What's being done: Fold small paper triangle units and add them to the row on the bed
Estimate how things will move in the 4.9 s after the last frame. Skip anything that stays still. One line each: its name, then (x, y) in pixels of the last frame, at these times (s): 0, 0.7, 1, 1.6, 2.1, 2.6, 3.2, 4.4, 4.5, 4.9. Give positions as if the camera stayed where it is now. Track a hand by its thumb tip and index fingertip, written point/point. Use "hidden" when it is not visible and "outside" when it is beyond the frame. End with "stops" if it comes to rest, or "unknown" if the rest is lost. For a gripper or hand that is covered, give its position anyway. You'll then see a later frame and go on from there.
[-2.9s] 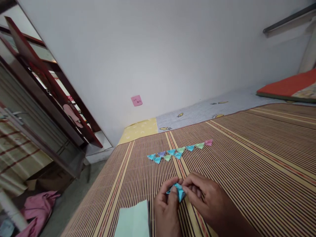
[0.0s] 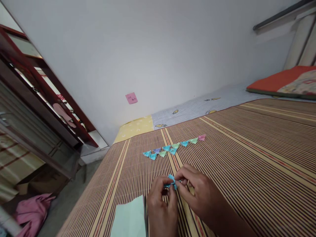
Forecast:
left hand: (172, 184)/(176, 186) (171, 183)/(176, 184) (173, 184)/(176, 184) (172, 186)/(177, 186) (172, 187)/(177, 188) (172, 181)/(169, 169) (173, 179)/(174, 169) (168, 179)/(167, 170) (169, 179)/(167, 170) (171, 177)/(169, 171)

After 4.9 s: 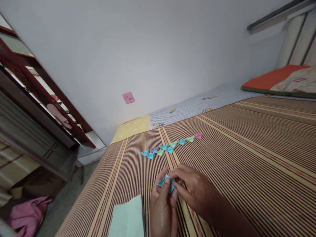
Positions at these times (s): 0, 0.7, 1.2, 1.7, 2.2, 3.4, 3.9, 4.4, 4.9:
blue folded paper triangle unit: (168, 183) (168, 181) (172, 181) (178, 185) (178, 184) (174, 180) (175, 183) (176, 185) (177, 185)
left hand: (168, 176)/(165, 169) (169, 176)/(164, 167) (170, 175)/(165, 168) (179, 175)/(175, 168) (178, 175)/(176, 169) (173, 175)/(171, 168) (174, 178)/(175, 168) (164, 174)/(177, 165) (169, 175)/(178, 169)
right hand: (177, 181)/(171, 184) (179, 182)/(176, 186) (179, 179)/(176, 183) (191, 185)/(184, 187) (188, 184)/(180, 185) (182, 180)/(180, 184) (182, 182)/(180, 186) (182, 182)/(178, 186) (183, 186)/(176, 183)

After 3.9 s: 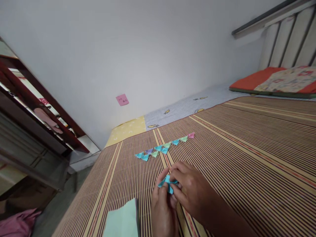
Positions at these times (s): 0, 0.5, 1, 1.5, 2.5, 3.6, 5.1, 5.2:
blue folded paper triangle unit: (168, 184) (169, 186) (170, 186) (164, 186) (166, 190) (169, 179) (170, 184) (171, 185)
left hand: (167, 179)/(168, 169) (158, 175)/(169, 166) (162, 177)/(171, 169) (158, 178)/(163, 168) (161, 180)/(166, 171) (159, 178)/(162, 167) (166, 180)/(164, 174) (166, 180)/(165, 174)
right hand: (175, 183)/(173, 186) (175, 183)/(171, 187) (176, 187)/(169, 184) (177, 180)/(168, 185) (176, 182)/(169, 191) (179, 171)/(180, 177) (179, 182)/(172, 187) (179, 182)/(173, 188)

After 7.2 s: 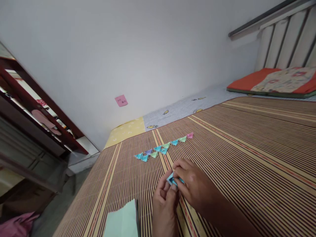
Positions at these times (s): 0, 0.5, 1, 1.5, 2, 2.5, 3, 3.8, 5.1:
blue folded paper triangle unit: (173, 180) (169, 182) (169, 184) (173, 178) (179, 160) (174, 149) stops
left hand: (174, 180)/(171, 170) (162, 178)/(168, 174) (162, 178)/(167, 175) (156, 177)/(163, 173) (144, 181)/(147, 172) (144, 181)/(146, 173) (146, 181)/(148, 173) (148, 181)/(150, 173) (149, 181)/(152, 172)
right hand: (178, 176)/(176, 183) (183, 169)/(179, 174) (179, 179)/(173, 184) (182, 174)/(179, 180) (187, 156)/(183, 159) (175, 148)/(177, 148) (175, 148)/(176, 148) (174, 147)/(176, 148) (172, 147)/(173, 146)

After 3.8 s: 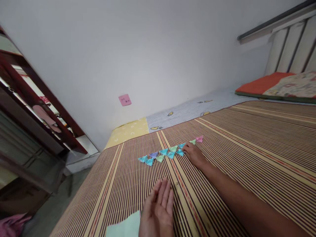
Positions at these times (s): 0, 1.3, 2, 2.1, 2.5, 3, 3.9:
right hand: (182, 151)/(183, 152) (179, 151)/(180, 149) (179, 151)/(181, 149) (179, 151)/(181, 149) (179, 151)/(180, 149) (178, 151)/(180, 149) (182, 141)/(183, 141)

